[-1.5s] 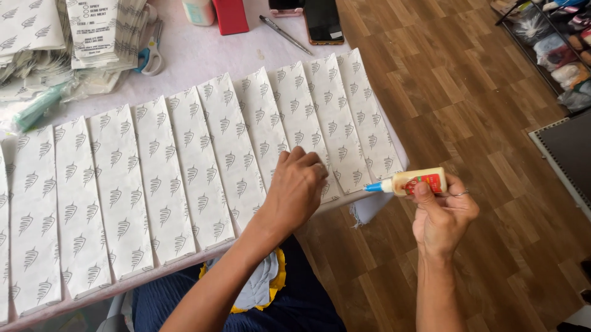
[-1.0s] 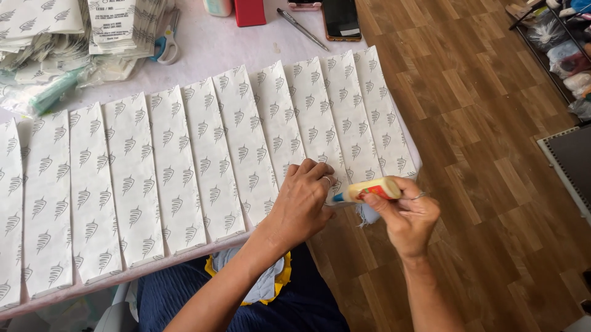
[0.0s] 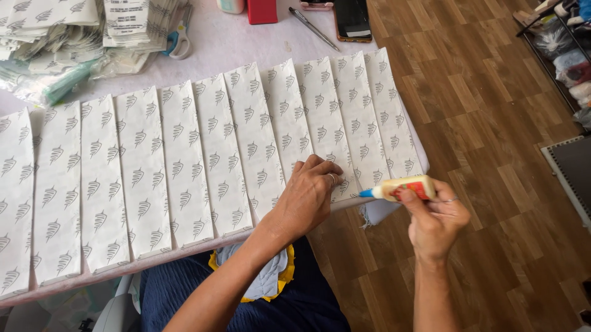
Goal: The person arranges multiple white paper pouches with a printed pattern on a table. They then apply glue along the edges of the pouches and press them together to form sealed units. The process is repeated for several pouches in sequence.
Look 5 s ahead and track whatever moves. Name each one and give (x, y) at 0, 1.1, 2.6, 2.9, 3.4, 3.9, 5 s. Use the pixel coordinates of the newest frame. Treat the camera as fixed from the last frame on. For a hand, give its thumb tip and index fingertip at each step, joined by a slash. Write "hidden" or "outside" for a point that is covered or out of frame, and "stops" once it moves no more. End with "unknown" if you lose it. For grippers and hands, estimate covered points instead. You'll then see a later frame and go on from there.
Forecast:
glue bottle with blue nozzle: (402, 189) (365, 194) (326, 197) (303, 204) (330, 201) (256, 215) (292, 208)
left hand: (328, 183)/(339, 183) (307, 206)/(307, 193) (272, 219)/(268, 203) (263, 207)/(270, 204) (236, 209)/(242, 204) (235, 242)/(228, 215) (189, 221)/(204, 213)
right hand: (405, 192)/(420, 182) (368, 198)/(381, 187) (324, 204)/(336, 192) (305, 210)/(316, 196) (333, 203)/(345, 195) (256, 223)/(266, 209) (291, 211)/(305, 199)

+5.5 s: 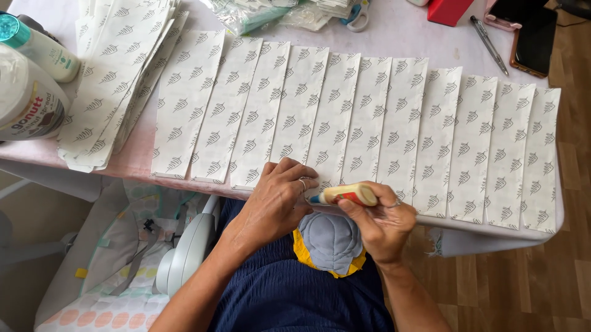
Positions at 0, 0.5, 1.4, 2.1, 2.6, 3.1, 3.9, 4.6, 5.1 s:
glue bottle with blue nozzle: (347, 195) (372, 198) (336, 186) (324, 185) (330, 186) (308, 184) (285, 178) (280, 179) (290, 180)
left hand: (314, 206)/(316, 186) (316, 196)/(316, 184) (273, 191)/(270, 186) (274, 201)/(273, 182) (278, 198)/(275, 179) (268, 180)/(275, 181) (239, 195)/(237, 181) (241, 187)/(239, 177) (227, 176)/(236, 179)
right hand: (343, 200)/(358, 192) (372, 202)/(386, 192) (333, 192)/(350, 181) (320, 190)/(335, 179) (323, 191)/(338, 181) (305, 189)/(321, 178) (283, 183)/(297, 171) (268, 186)/(284, 172) (280, 183)/(296, 170)

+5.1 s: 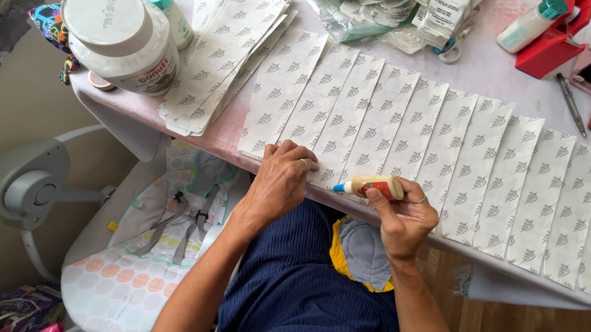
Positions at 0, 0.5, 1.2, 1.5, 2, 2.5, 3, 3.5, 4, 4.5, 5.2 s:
glue bottle with blue nozzle: (372, 187) (332, 168) (335, 168) (309, 162) (338, 164) (280, 144) (293, 149) (268, 142) (334, 149) (525, 60) (492, 77)
left hand: (306, 169)/(313, 174) (282, 174)/(283, 163) (280, 172)/(285, 160) (276, 164)/(283, 163) (266, 146)/(273, 148) (246, 155)/(254, 142) (247, 157)/(254, 140) (242, 152)/(254, 142) (233, 144)/(251, 140) (253, 147)/(276, 147) (462, 215)/(462, 210)
right hand: (362, 189)/(380, 180) (317, 171)/(335, 161) (329, 170)/(345, 161) (298, 166)/(313, 155) (329, 164)/(345, 154) (267, 147)/(279, 136) (280, 152)/(293, 140) (260, 144)/(271, 134) (341, 149)/(351, 140) (515, 74)/(523, 54) (579, 133)/(589, 116)

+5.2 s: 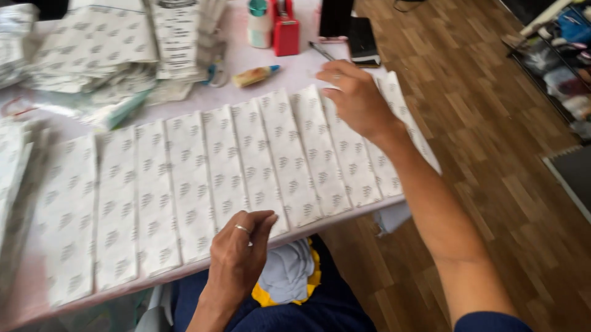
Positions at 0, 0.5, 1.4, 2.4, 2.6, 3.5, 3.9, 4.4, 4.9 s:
left hand: (272, 221)/(267, 219) (426, 197)/(430, 186) (420, 195)/(413, 193) (407, 191)/(405, 193) (409, 192)/(407, 190) (410, 189)/(407, 178) (410, 190)/(410, 179) (413, 188)/(411, 179) (411, 193)/(416, 185)
right hand: (324, 91)/(317, 77) (441, 189)/(442, 171) (443, 183)/(439, 183) (433, 181)/(445, 181) (428, 180)/(443, 178) (432, 177)/(441, 174) (441, 174)/(443, 173) (440, 173)/(443, 170) (431, 176)/(441, 172)

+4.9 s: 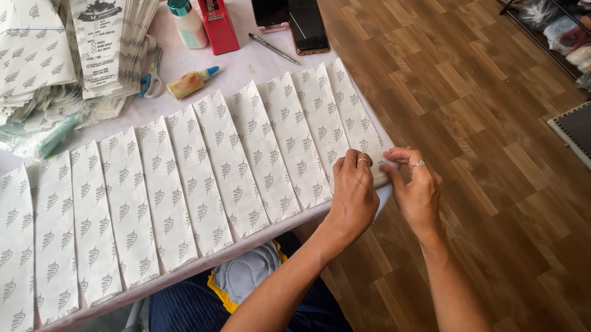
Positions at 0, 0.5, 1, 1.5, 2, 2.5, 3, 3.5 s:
left hand: (369, 182)/(371, 174) (342, 197)/(343, 183) (345, 198)/(341, 201) (343, 195)/(339, 195) (341, 190)/(341, 187) (338, 195)/(343, 191) (308, 211)/(307, 196) (307, 211)/(306, 214)
right hand: (381, 164)/(390, 158) (353, 194)/(347, 182) (362, 189)/(358, 186) (353, 184)/(364, 183) (357, 174)/(363, 178) (345, 181)/(357, 174) (329, 206)/(322, 190) (333, 200)/(326, 196)

